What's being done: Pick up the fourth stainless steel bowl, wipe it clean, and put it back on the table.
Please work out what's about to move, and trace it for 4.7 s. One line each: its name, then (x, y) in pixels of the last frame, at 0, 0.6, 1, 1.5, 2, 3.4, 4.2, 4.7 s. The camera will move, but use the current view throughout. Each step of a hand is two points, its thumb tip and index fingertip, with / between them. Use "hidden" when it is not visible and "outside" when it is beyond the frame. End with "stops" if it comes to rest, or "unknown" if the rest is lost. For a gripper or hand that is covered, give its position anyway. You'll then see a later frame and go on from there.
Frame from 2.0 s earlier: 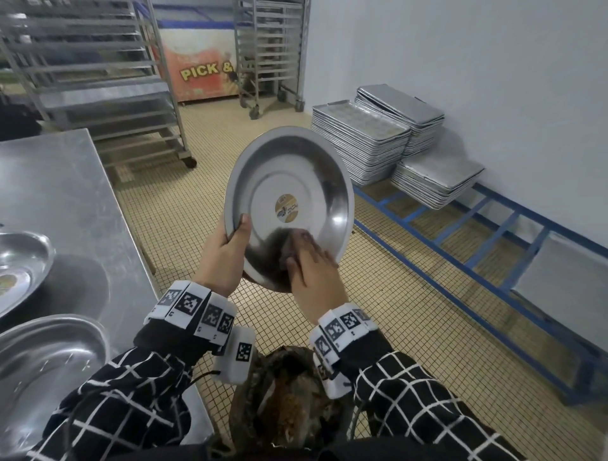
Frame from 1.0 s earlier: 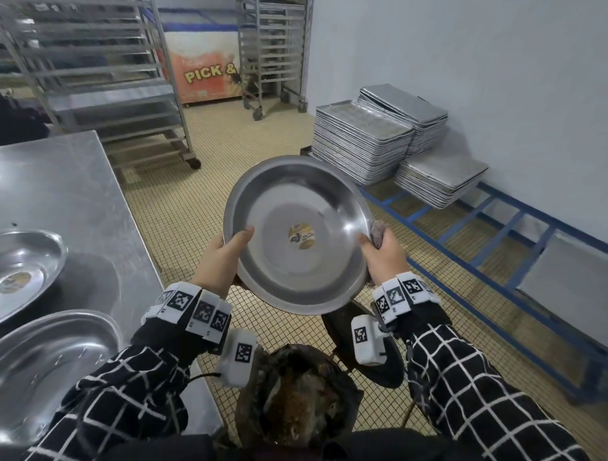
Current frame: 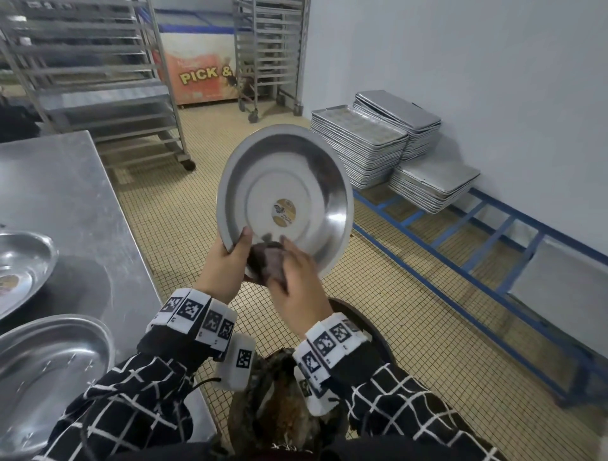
wide steel bowl with round sticker: (285, 203) (288, 208) (290, 210) (293, 235) (293, 202) (286, 210) (297, 243) (298, 209)
small grey-purple cloth: (269, 259) (262, 266) (307, 262) (365, 241) (342, 267) (264, 267) (377, 230) (364, 254)
left hand: (248, 226)/(254, 226) (246, 222)/(250, 219) (246, 220)/(254, 218) (246, 232)/(249, 240) (278, 254)/(276, 243) (243, 212)/(253, 214) (246, 234)/(251, 238) (274, 254)/(261, 229)
right hand: (266, 271)/(272, 241) (260, 283)/(265, 247) (302, 276)/(304, 256) (351, 239)/(356, 241) (339, 246)/(339, 249) (262, 285)/(256, 259) (364, 224)/(361, 232) (351, 244)/(350, 248)

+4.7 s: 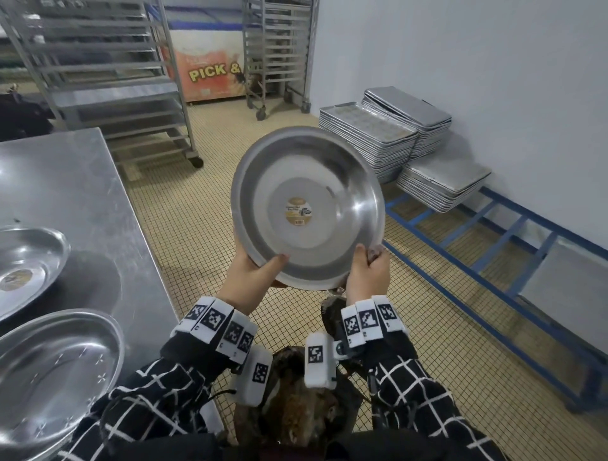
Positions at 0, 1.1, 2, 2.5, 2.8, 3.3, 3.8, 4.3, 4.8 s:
wide steel bowl with round sticker: (307, 207) (286, 205) (293, 221) (309, 215) (288, 197) (288, 211) (289, 216) (289, 221) (295, 254)
small grey-purple cloth: (373, 254) (288, 250) (364, 219) (375, 250) (350, 258) (292, 249) (325, 238) (337, 244) (354, 238)
left hand: (283, 252)/(270, 227) (238, 213)/(243, 207) (246, 219)/(255, 223) (277, 246)/(260, 217) (263, 238)/(265, 232) (248, 223)/(252, 221) (241, 214)/(250, 214) (239, 216)/(250, 221) (248, 238)/(253, 247)
right hand: (360, 243)/(359, 247) (282, 271)/(280, 243) (353, 232)/(368, 208) (362, 239)/(363, 244) (355, 238)/(346, 243) (291, 255)/(289, 244) (306, 262)/(306, 237) (323, 266)/(325, 240) (355, 230)/(358, 213)

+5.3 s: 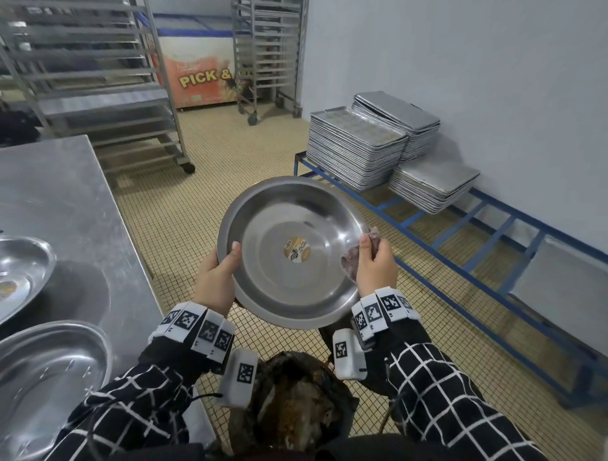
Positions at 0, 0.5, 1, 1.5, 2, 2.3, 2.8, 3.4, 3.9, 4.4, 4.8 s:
wide steel bowl with round sticker: (294, 252) (304, 255) (298, 270) (312, 245) (297, 249) (309, 231) (302, 271) (300, 234) (295, 237) (291, 227) (288, 257)
small grey-purple cloth: (361, 251) (369, 257) (364, 273) (375, 262) (365, 262) (369, 258) (373, 267) (365, 255) (362, 255) (360, 244) (357, 247)
left hand: (239, 244)/(251, 248) (262, 257)/(270, 264) (244, 245)/(262, 264) (270, 250)/(280, 257) (247, 259)/(260, 262) (277, 266)/(290, 263) (242, 250)/(257, 259) (252, 240)/(270, 238) (230, 231)/(261, 235) (260, 243)/(267, 239) (231, 238)/(246, 245)
right hand: (364, 235)/(364, 247) (369, 240)/(369, 245) (366, 253)/(365, 262) (377, 246)/(376, 253) (369, 245)/(368, 248) (374, 242)/(375, 244) (376, 249)/(369, 251) (366, 240)/(367, 239) (368, 236)/(365, 238) (361, 228)/(363, 227) (357, 231)/(352, 234)

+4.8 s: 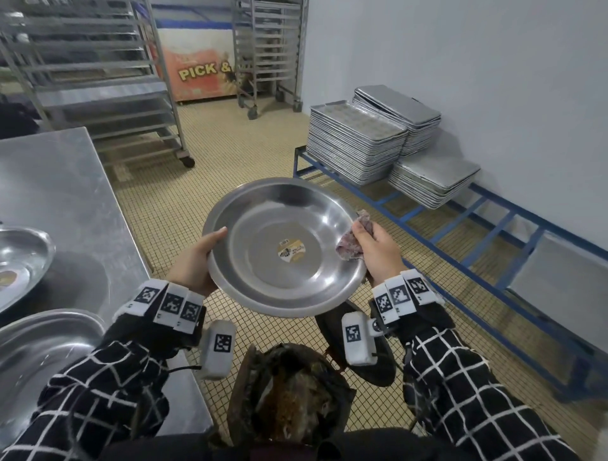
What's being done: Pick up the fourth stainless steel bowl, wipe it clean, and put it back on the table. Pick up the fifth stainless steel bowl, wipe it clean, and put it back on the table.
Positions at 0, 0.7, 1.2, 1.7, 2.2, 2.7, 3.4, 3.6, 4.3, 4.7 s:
wide steel bowl with round sticker: (285, 247) (300, 220) (226, 254) outside outside outside outside outside outside outside
small grey-purple cloth: (353, 238) (366, 235) (305, 255) (133, 311) outside outside outside outside outside outside
left hand: (228, 228)/(243, 235) (260, 230)/(271, 233) (144, 260)/(171, 256) outside outside outside outside outside outside outside
right hand: (353, 221)/(349, 225) (367, 219)/(367, 220) (304, 240)/(304, 238) (115, 305)/(125, 295) outside outside outside outside outside outside

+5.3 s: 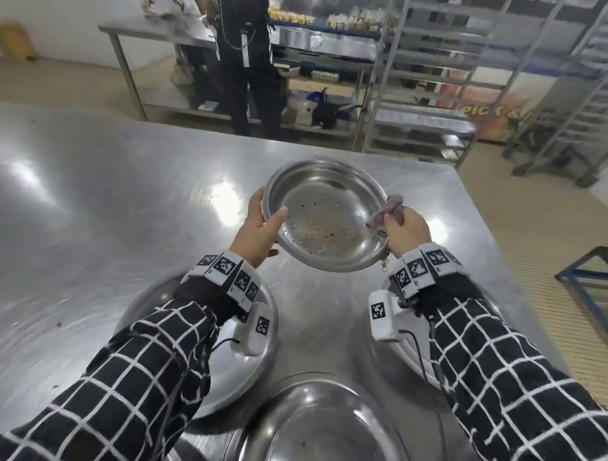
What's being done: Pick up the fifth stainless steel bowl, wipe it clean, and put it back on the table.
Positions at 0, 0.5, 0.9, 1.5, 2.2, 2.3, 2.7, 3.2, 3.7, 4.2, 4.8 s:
small steel bowl: (326, 214) (455, 310) outside outside outside outside outside outside outside outside outside
small grey-purple cloth: (385, 215) (583, 332) outside outside outside outside outside outside outside outside outside
left hand: (286, 208)/(274, 189) (383, 277)/(410, 283) outside outside outside outside outside outside outside outside outside
right hand: (392, 212)/(386, 219) (594, 332)/(575, 334) outside outside outside outside outside outside outside outside outside

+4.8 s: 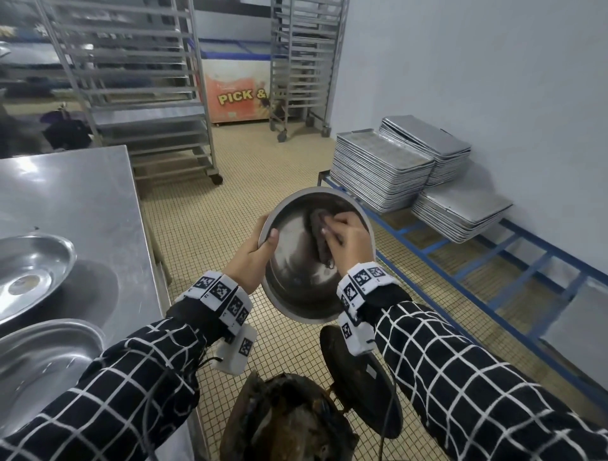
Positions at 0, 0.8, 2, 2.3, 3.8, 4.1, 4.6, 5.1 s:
small steel bowl: (316, 255) (297, 226) (303, 261) (303, 252) (298, 238) (306, 250) (302, 258) (279, 239)
small grey-purple cloth: (320, 234) (306, 274) (352, 236) (366, 242) (292, 275) (357, 228) (365, 259) (347, 276)
left hand: (277, 227)/(283, 212) (260, 222)/(258, 199) (264, 234)/(257, 224) (273, 246)/(253, 223) (262, 222)/(266, 203) (266, 229)/(275, 221) (270, 261)/(259, 245) (245, 249)/(230, 235)
right hand: (324, 232)/(323, 222) (310, 268)/(303, 253) (338, 246)/(358, 226) (354, 247)/(358, 244) (295, 294)/(292, 269) (338, 251)/(354, 222) (357, 258)/(359, 263) (350, 270)/(348, 259)

